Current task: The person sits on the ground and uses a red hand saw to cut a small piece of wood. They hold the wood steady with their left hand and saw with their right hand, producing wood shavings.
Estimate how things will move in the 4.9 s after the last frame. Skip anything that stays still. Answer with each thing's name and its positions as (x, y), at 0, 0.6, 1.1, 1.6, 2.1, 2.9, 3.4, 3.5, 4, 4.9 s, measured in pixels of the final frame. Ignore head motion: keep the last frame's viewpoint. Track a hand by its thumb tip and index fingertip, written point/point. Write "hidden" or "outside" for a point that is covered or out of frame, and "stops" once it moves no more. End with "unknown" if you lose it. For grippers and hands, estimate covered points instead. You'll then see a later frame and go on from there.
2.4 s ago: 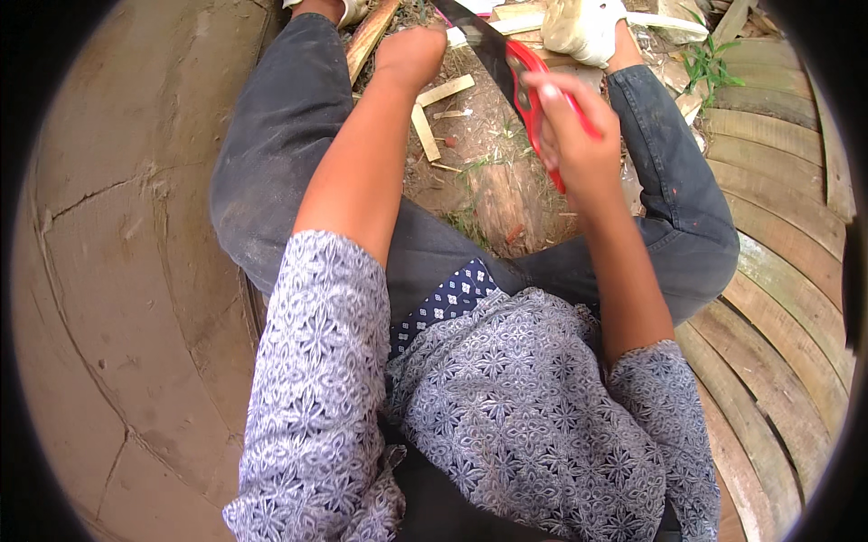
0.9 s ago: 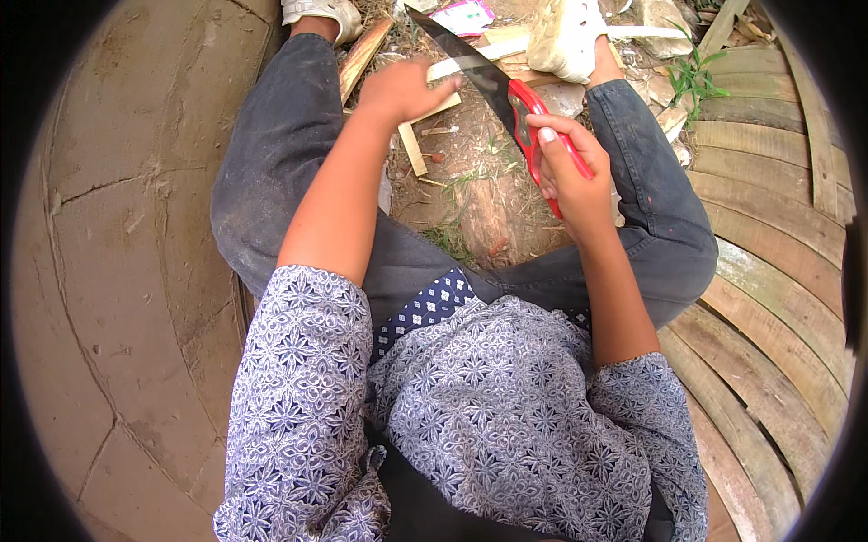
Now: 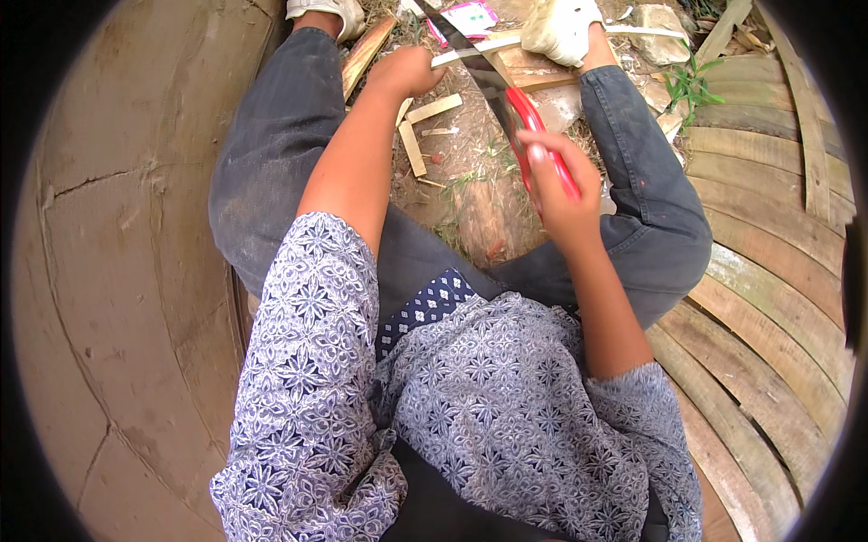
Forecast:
red-handled hand saw: (505, 100) (501, 90) (495, 84) (500, 94) (494, 83) (491, 68) (486, 67) (487, 69) (503, 103) (509, 100)
long pale wood strip: (518, 38) (519, 39) (523, 38) (532, 56) (525, 48) stops
right hand: (535, 157)/(523, 145) (527, 133)/(514, 124) (518, 133)/(507, 121) (519, 142)/(508, 130) (522, 121)/(509, 113) (515, 90)/(502, 82) (512, 100)/(500, 91) (512, 102)/(500, 94) (532, 155)/(521, 141) (543, 145)/(532, 135)

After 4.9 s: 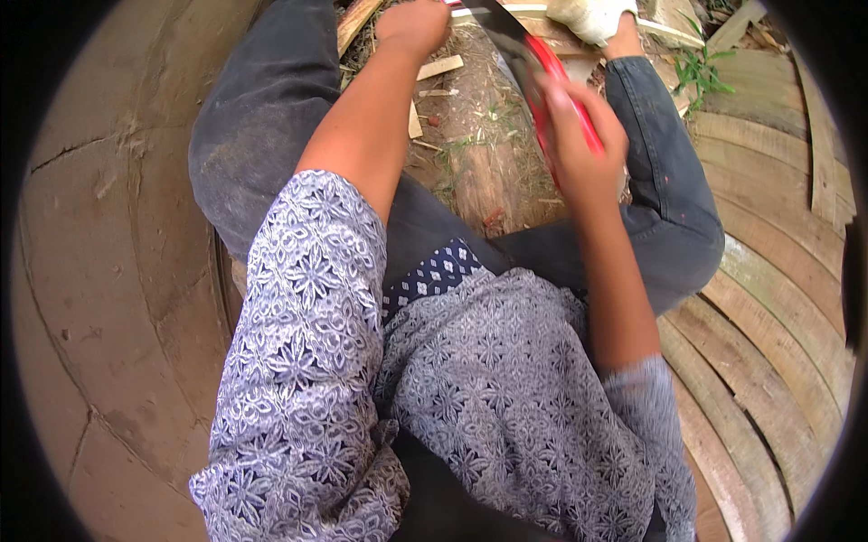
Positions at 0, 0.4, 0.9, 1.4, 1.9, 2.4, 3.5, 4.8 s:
red-handled hand saw: (523, 57) (516, 64) (522, 57) (516, 57) (539, 92) (520, 66) (512, 58) (531, 116)
right hand: (559, 107)/(546, 96) (539, 112)/(527, 102) (548, 102)/(536, 90) (541, 104)/(528, 93) (568, 153)/(558, 140) (555, 112)/(540, 101) (542, 114)/(531, 104) (557, 191)/(546, 183)

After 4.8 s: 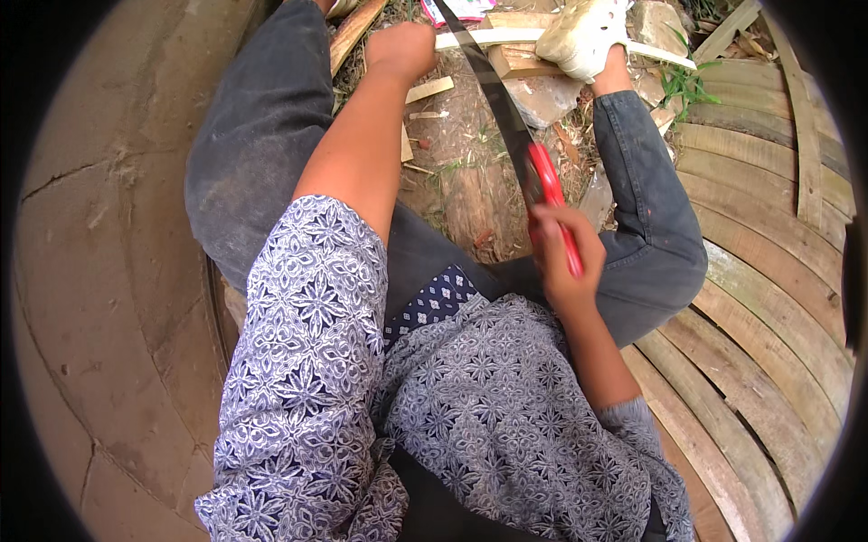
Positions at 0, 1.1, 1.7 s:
red-handled hand saw: (523, 145) (522, 126) (511, 98)
right hand: (549, 220)/(538, 211) (553, 195)/(544, 184) (533, 169)/(525, 159)

